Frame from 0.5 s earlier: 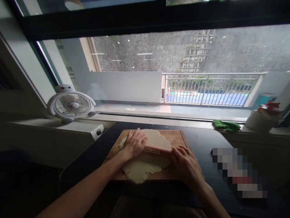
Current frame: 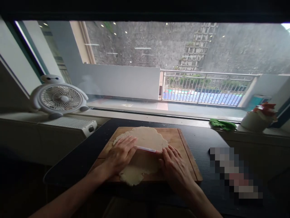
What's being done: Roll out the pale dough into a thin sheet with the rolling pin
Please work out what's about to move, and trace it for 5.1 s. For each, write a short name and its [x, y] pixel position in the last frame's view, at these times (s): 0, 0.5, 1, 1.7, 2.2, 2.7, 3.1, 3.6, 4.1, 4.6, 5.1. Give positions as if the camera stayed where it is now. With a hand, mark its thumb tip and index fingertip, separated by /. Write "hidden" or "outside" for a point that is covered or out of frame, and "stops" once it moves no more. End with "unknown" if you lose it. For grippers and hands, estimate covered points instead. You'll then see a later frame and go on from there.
pink wooden rolling pin with label: [145, 150] [149, 138] [143, 147] [144, 147] [144, 143] [144, 133] [142, 138] [141, 136] [141, 135] [141, 133] [139, 131]
left hand: [135, 149]/[138, 141] [141, 128]/[142, 128] [135, 147]/[138, 136] [134, 151]/[135, 139] [134, 138]/[137, 136] [138, 125]/[137, 127] [134, 141]/[132, 133] [135, 141]/[134, 132] [134, 138]/[135, 131] [134, 133]/[134, 129] [133, 128]/[132, 127]
right hand: [161, 160]/[161, 150] [155, 130]/[157, 129] [155, 149]/[154, 139] [154, 154]/[152, 142] [152, 142]/[152, 136] [150, 123]/[151, 124] [148, 136]/[148, 130] [147, 133]/[147, 129] [147, 130]/[148, 128] [146, 126]/[148, 127] [145, 122]/[147, 124]

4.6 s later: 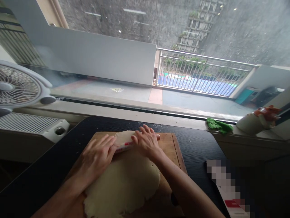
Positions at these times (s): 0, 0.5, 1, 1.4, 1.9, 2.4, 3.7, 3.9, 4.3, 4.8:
pink wooden rolling pin with label: [126, 145] [125, 141] [119, 141] [114, 152] [124, 166] [137, 164] [148, 163] [147, 165] [156, 158] [156, 156]
left hand: [116, 146]/[117, 138] [116, 138]/[115, 133] [108, 139]/[109, 134] [103, 165]/[107, 149] [112, 186]/[118, 164] [138, 146]/[140, 141] [146, 143]/[150, 139] [144, 146]/[146, 137] [163, 135]/[163, 134] [164, 137]/[164, 134]
right hand: [134, 137]/[136, 134] [132, 131]/[135, 130] [123, 124]/[126, 124] [119, 140]/[120, 137] [139, 170]/[139, 152] [150, 188]/[148, 176] [161, 190]/[158, 180] [164, 188]/[160, 184] [166, 184]/[165, 173] [168, 182]/[166, 172]

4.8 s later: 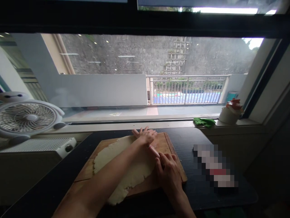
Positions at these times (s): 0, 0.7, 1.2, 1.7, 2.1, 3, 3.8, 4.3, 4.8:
pink wooden rolling pin with label: [150, 148] [148, 150] [141, 153] [150, 149] [146, 149] [155, 149] [154, 151] [147, 150] [131, 157]
left hand: [156, 134]/[156, 133] [150, 137]/[150, 134] [138, 145]/[140, 139] [153, 136]/[154, 136] [146, 141]/[147, 137] [161, 137]/[161, 136] [160, 137]/[159, 136] [148, 143]/[150, 140] [126, 160]/[130, 150]
right hand: [159, 159]/[157, 153] [158, 161]/[156, 154] [152, 168]/[150, 160] [157, 163]/[155, 155] [157, 162]/[156, 156] [160, 161]/[159, 154] [158, 163]/[157, 155] [156, 166]/[156, 157] [145, 171]/[139, 163]

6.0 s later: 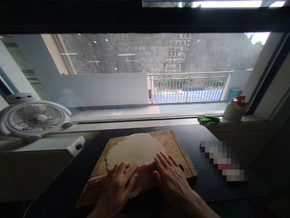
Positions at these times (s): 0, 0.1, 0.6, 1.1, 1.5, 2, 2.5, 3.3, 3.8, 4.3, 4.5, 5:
pink wooden rolling pin with label: [135, 170] [135, 165] [136, 171] [132, 169] [133, 156] [132, 155] [133, 159] [172, 141] stops
pale dough sheet: [135, 159] [135, 159] [135, 159] [135, 159] [135, 159] [135, 159] [135, 159] [135, 158] [144, 136] [143, 158] stops
left hand: [135, 174]/[139, 161] [136, 166]/[140, 157] [134, 177]/[137, 163] [134, 171]/[137, 161] [123, 153]/[122, 154] [117, 158]/[121, 152] [117, 154]/[121, 150] [131, 133]/[132, 136] [149, 142]/[150, 144] [138, 142]/[136, 136] [132, 144]/[128, 138] [157, 160]/[153, 146]
right hand: [155, 168]/[153, 155] [153, 158]/[152, 150] [155, 172]/[154, 156] [153, 166]/[153, 151] [149, 144]/[152, 137] [149, 143]/[151, 135] [155, 163]/[151, 160] [183, 151]/[183, 148] [184, 150]/[183, 147] [185, 151]/[184, 147] stops

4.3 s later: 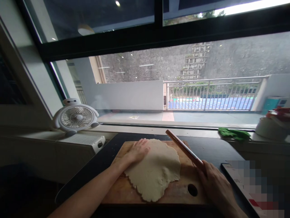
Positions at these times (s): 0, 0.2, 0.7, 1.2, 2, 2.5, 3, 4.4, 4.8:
pink wooden rolling pin with label: [187, 152] [188, 152] [187, 152] [153, 157] [132, 169] [130, 170] [144, 161] [151, 158] [141, 159]
left hand: [150, 149]/[148, 142] [144, 150]/[141, 143] [168, 172]/[164, 156] [138, 141]/[138, 136] [128, 153]/[131, 151] [131, 150]/[134, 145] [150, 135]/[150, 131] [150, 140]/[150, 138] [136, 145]/[139, 142]
right hand: [201, 169]/[200, 163] [201, 169]/[200, 163] [202, 170]/[200, 165] [171, 169]/[166, 166] [140, 200]/[131, 183] [138, 198]/[130, 182] [156, 182]/[150, 168] [162, 175]/[157, 169] [151, 171]/[150, 172]

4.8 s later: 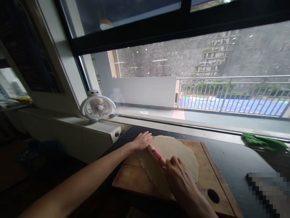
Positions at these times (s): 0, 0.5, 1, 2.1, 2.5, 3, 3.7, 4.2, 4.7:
pink wooden rolling pin with label: [156, 154] [154, 152] [150, 155] [148, 169] [152, 175] [160, 180] [169, 180] [187, 187] [195, 185]
left hand: [151, 140]/[154, 137] [137, 147]/[140, 142] [133, 157]/[137, 150] [137, 186]/[142, 172] [143, 202]/[147, 180] outside/[159, 191] [161, 151]/[163, 145] [198, 157]/[196, 161] [202, 160]/[201, 154]
right hand: [167, 167]/[166, 168] [168, 155]/[167, 155] [166, 146]/[167, 150] [156, 151]/[156, 148] [154, 155]/[156, 151] [158, 161]/[160, 152] [164, 195]/[164, 169] outside outside

